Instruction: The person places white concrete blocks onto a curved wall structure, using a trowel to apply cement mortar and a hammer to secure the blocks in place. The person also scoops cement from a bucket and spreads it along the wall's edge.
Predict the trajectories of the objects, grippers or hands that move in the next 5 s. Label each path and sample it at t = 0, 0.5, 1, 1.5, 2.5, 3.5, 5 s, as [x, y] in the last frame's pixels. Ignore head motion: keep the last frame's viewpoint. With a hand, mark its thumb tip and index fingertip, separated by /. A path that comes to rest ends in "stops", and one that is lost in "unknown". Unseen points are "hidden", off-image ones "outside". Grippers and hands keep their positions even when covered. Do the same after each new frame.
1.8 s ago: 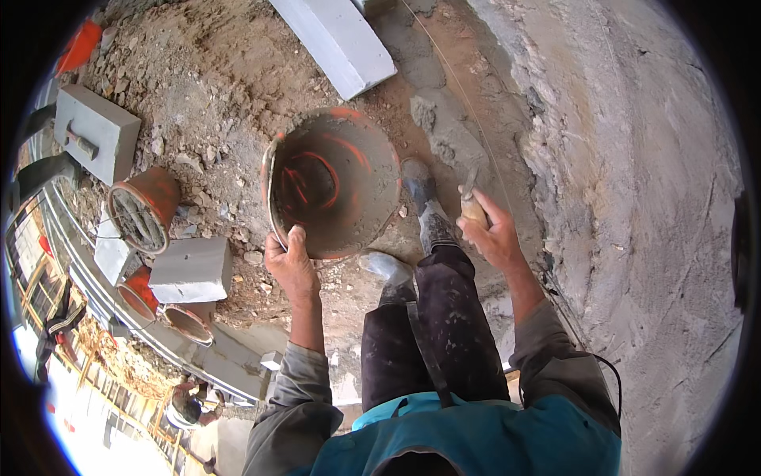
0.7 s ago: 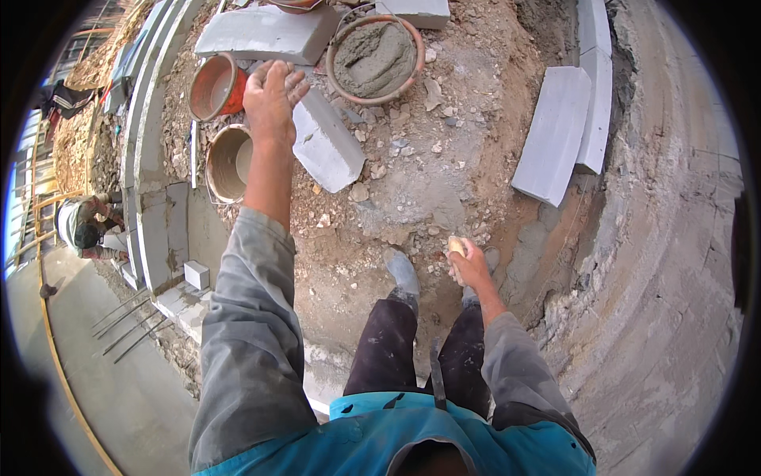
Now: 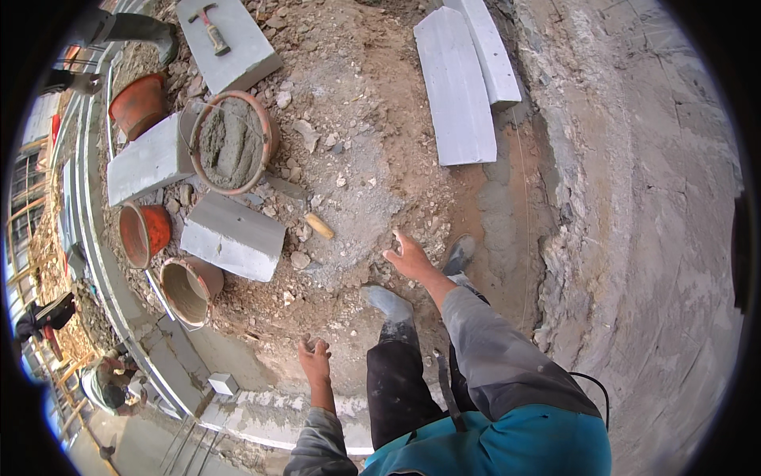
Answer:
long white concrete block: [454, 88] [454, 88] [454, 84] [439, 84] [518, 202] [509, 186] [502, 187]
left hand: [320, 342]/[309, 335] [292, 303]/[275, 283] [385, 74]/[403, 59] [441, 70]/[473, 81] [500, 206]/[533, 210] [497, 189]/[527, 188] [485, 92]/[470, 62]
right hand: [385, 254]/[396, 232] [494, 200]/[515, 183] [466, 133]/[495, 124] [434, 130]/[471, 121] [509, 281]/[539, 261] [504, 248]/[528, 229] [517, 264]/[512, 273]

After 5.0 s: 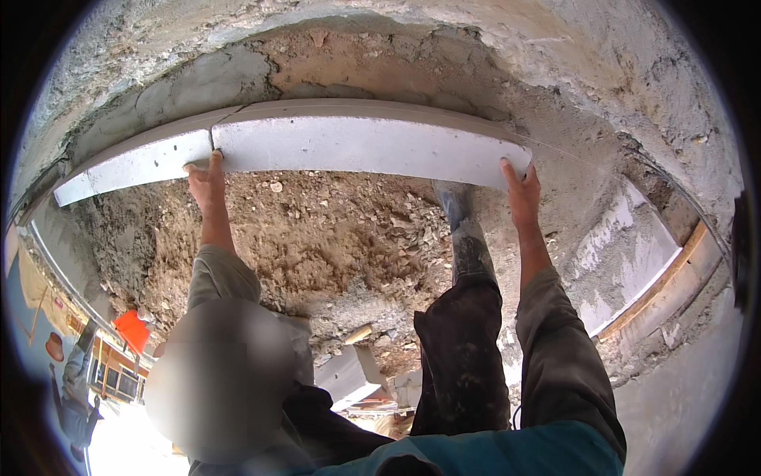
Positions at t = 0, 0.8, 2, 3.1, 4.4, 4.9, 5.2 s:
long white concrete block: [371, 140] [367, 136] [375, 99] [303, 174] [376, 139] stops
red claw hammer: [195, 374] [195, 374] [195, 374] [206, 370] [550, 253] [567, 240] [569, 233]
left hand: [219, 150]/[185, 167] [226, 152]/[190, 168] [344, 360]/[349, 357] [222, 360]/[232, 366] [279, 155]/[225, 150] [267, 159]/[215, 155] [261, 160]/[210, 155]
right hand: [505, 162]/[515, 158] [508, 161]/[518, 155] [502, 190]/[510, 159] [351, 251]/[354, 218] [542, 246]/[543, 244] [552, 244]/[551, 241] [557, 233]/[552, 230]

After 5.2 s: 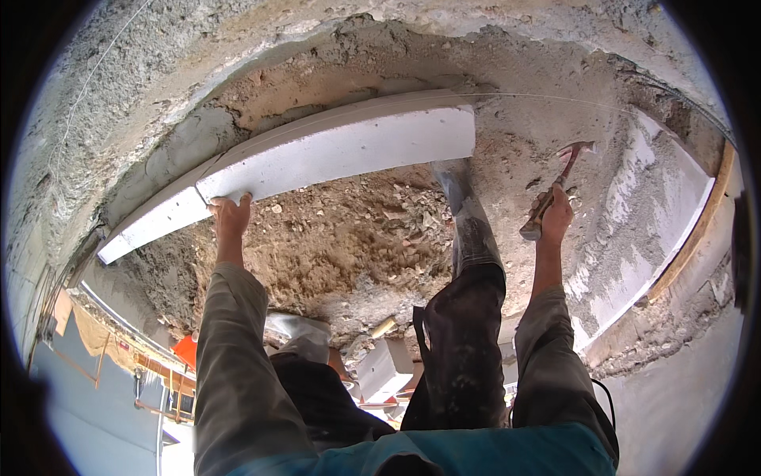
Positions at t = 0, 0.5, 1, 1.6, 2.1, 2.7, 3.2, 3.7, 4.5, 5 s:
long white concrete block: [335, 145] [338, 147] [334, 147] [330, 147] [323, 149] [304, 149] stops
red claw hammer: [558, 187] [525, 174] [497, 173] [505, 176] [526, 218] [374, 224] [246, 286] [271, 300] [263, 277] [277, 282]
bright orange tool bucket: [187, 350] [187, 350] [187, 350] [187, 350] [187, 350] [187, 350] [187, 350] [198, 358] [228, 354] [225, 353]
left hand: [247, 194]/[209, 202] [243, 197]/[207, 201] [242, 199]/[206, 205] [254, 192]/[214, 201] [260, 186]/[218, 193] [229, 317]/[221, 313] [205, 359]/[197, 365] [197, 363]/[195, 363] [256, 367]/[249, 360] [252, 333]/[249, 329]
right hand: [554, 189]/[550, 187] [511, 180]/[518, 167] [500, 183]/[506, 160] [504, 184]/[502, 170] [520, 231]/[525, 207] [390, 254]/[394, 215] [262, 306]/[262, 288] [282, 317]/[284, 304] [273, 289]/[277, 278] [287, 298]/[290, 282]

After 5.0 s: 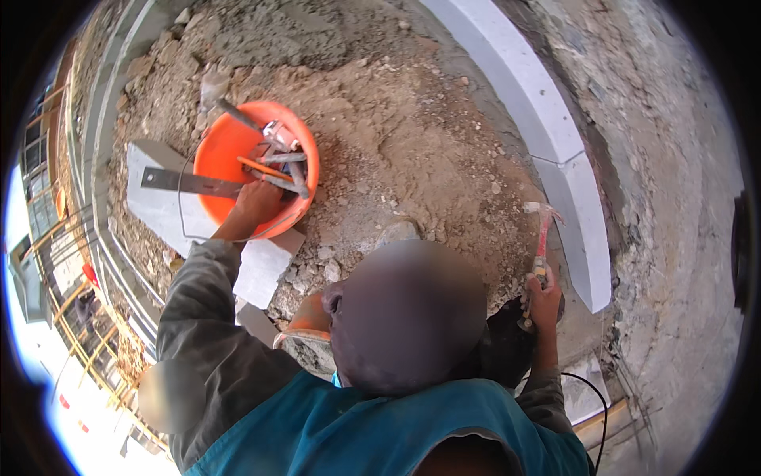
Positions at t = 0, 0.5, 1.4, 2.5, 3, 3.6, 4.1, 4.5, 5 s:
red claw hammer: [540, 258] [526, 262] [484, 176] [573, 247] [558, 229] [553, 232] [551, 233] [553, 230] [556, 216]
steel nail: hidden hidden [408, 226] [558, 194] [549, 186] [550, 155] [555, 140] [570, 157] [573, 167]
left hand: [290, 195]/[284, 185] [260, 204]/[253, 204] [383, 245]/[371, 243] [565, 199]/[557, 196] [552, 191]/[551, 186] [559, 163]/[558, 162] [564, 146]/[566, 148] [573, 162]/[579, 160] [572, 166]/[579, 166]
right hand: [532, 275]/[534, 266] [518, 273]/[519, 266] [467, 220]/[477, 188] [562, 242]/[563, 242] [549, 237]/[555, 235] [544, 243]/[553, 238] [542, 244]/[549, 239] [542, 239]/[549, 236] [546, 222]/[550, 220]

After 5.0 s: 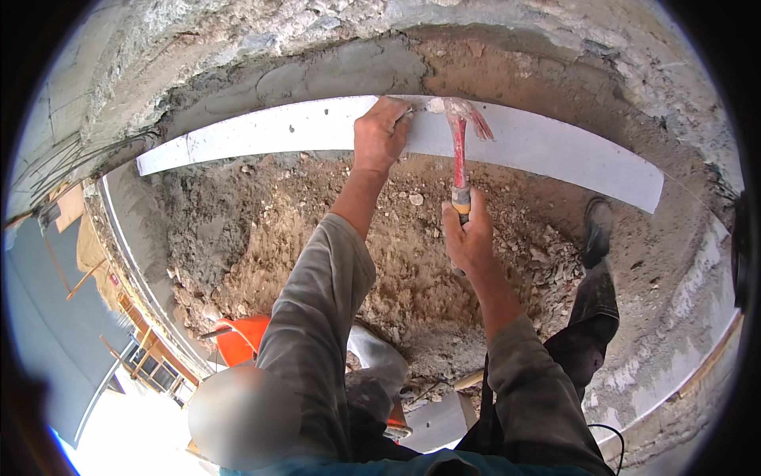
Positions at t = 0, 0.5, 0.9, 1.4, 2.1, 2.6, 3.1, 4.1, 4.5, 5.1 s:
red claw hammer: [460, 182] [447, 188] [436, 195] [412, 198] [401, 197] [383, 201] [388, 215] [419, 232] [426, 233] [417, 229]
steel nail: hidden hidden [389, 95] [393, 91] [396, 89] [400, 90] [406, 100] [419, 120] stops
left hand: [408, 115]/[411, 105] [400, 108]/[404, 96] [393, 101]/[395, 89] [394, 97]/[394, 86] [396, 98]/[394, 86] [397, 97]/[398, 84] [357, 88]/[362, 85] [418, 125]/[424, 116] [413, 128]/[422, 118] [407, 138]/[376, 88]
right hand: [447, 208]/[457, 195] [439, 207]/[450, 195] [429, 210]/[440, 201] [420, 205]/[428, 199] [412, 203]/[416, 206] [411, 198]/[422, 201] [424, 201]/[434, 202] [434, 216]/[443, 215] [435, 215]/[444, 214] [430, 216]/[434, 215]

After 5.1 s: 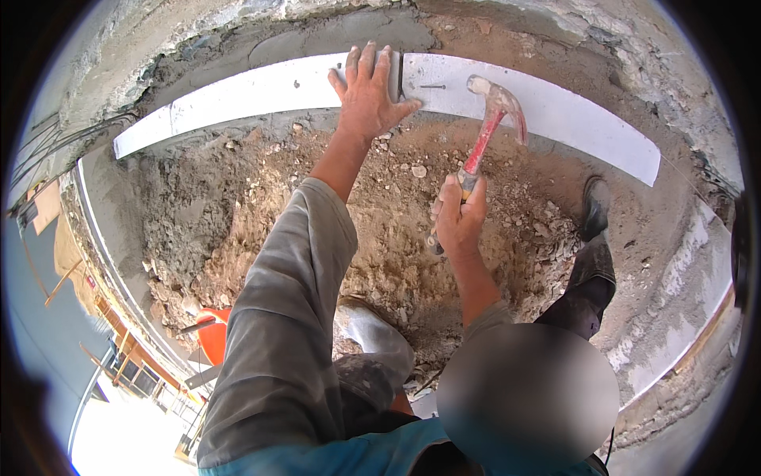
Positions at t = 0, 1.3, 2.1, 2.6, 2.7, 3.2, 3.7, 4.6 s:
wooden-handled trowel: hidden hidden [463, 370] [463, 370] [463, 370] [463, 370] [463, 370] [448, 366]
red claw hammer: [473, 162] [417, 156] [459, 235] [284, 474] outside outside outside hidden
left hand: [418, 101]/[390, 48] [420, 104]/[389, 48] [339, 246]/[330, 204] outside outside outside outside [618, 383]/[597, 386]
right hand: [445, 178]/[449, 179] [426, 171]/[436, 172] [472, 236]/[478, 236] [413, 359]/[383, 321] [399, 360]/[365, 331] [385, 362]/[361, 344] [557, 230]/[537, 198] [466, 351]/[450, 340]

